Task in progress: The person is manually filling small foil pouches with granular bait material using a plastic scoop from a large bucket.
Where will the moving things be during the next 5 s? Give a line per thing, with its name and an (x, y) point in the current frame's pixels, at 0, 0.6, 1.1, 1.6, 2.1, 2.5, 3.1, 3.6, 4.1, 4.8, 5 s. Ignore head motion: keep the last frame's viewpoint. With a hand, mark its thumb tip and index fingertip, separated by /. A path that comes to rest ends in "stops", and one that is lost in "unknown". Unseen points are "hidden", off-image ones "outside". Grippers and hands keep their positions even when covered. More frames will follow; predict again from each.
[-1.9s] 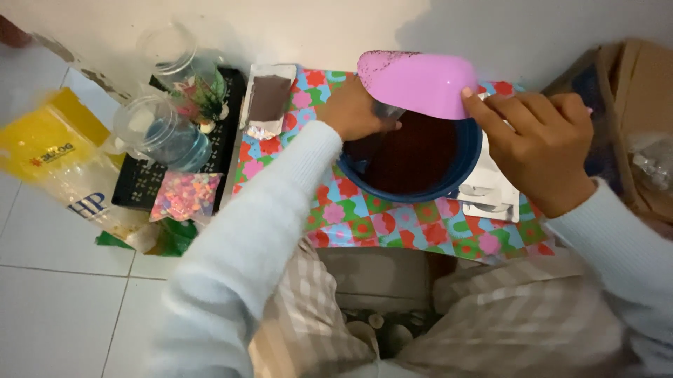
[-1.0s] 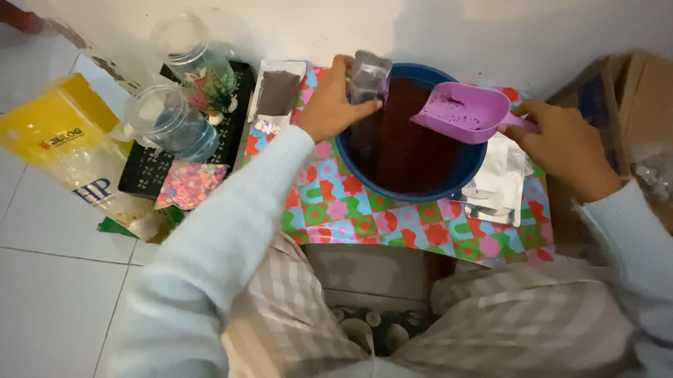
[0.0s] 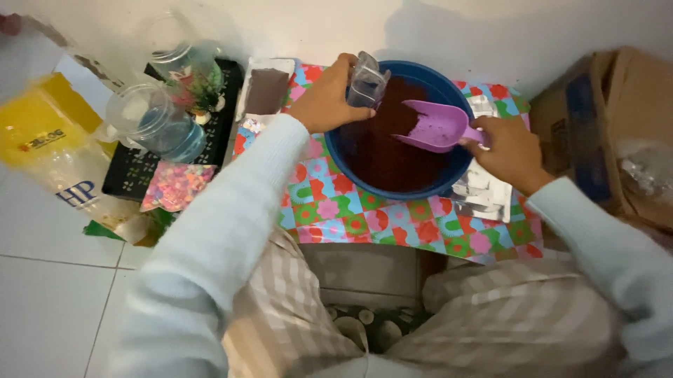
pink plastic scoop: (439, 127) (453, 96) (452, 126) (441, 124) (440, 123) (435, 124) (435, 126) (436, 126) (434, 125) (439, 120) (449, 115)
right hand: (461, 142)/(476, 125) (495, 110)/(504, 102) (485, 129)/(501, 137) (473, 128)/(481, 137) (472, 130)/(480, 139) (463, 131)/(475, 140) (443, 159)/(467, 128) (445, 155)/(466, 137) (457, 153)/(464, 140) (449, 155)/(480, 143) (461, 152)/(484, 136)

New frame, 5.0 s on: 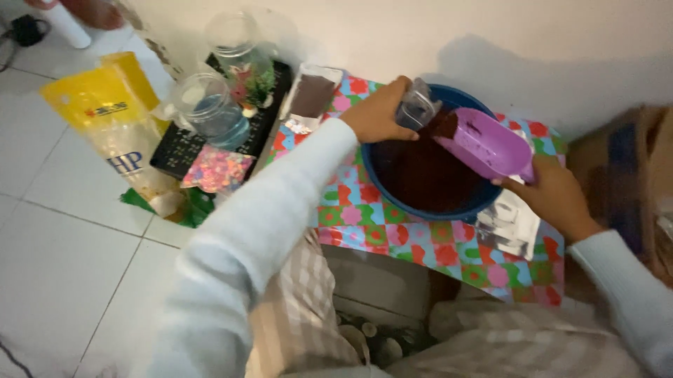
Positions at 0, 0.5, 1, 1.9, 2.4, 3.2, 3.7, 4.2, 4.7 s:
pink plastic scoop: (490, 145) (485, 142) (488, 139) (484, 137) (485, 137) (480, 136) (479, 139) (473, 142) (490, 136)
right hand: (498, 183)/(523, 170) (493, 182)/(504, 169) (494, 183)/(512, 169) (493, 178)/(505, 167) (490, 174)/(506, 169) (494, 176)/(503, 163) (494, 177)/(500, 166) (488, 181)/(500, 168) (498, 174)/(525, 177)

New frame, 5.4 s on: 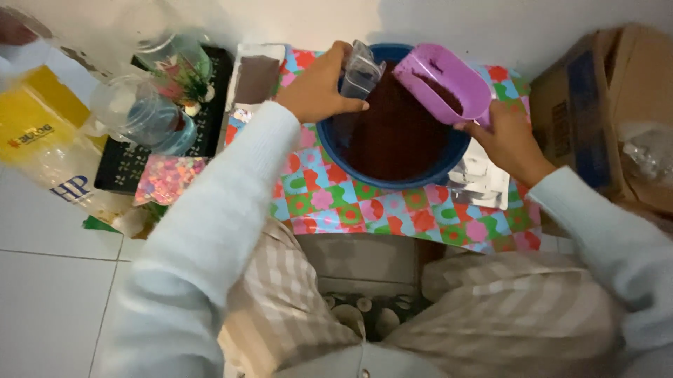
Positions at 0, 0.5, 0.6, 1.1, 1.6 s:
pink plastic scoop: (446, 86) (431, 95) (430, 95) (435, 109) (437, 109)
right hand: (457, 123)/(477, 118) (448, 136)/(465, 120) (448, 136)/(464, 119) (465, 138)/(476, 128) (465, 136)/(474, 128)

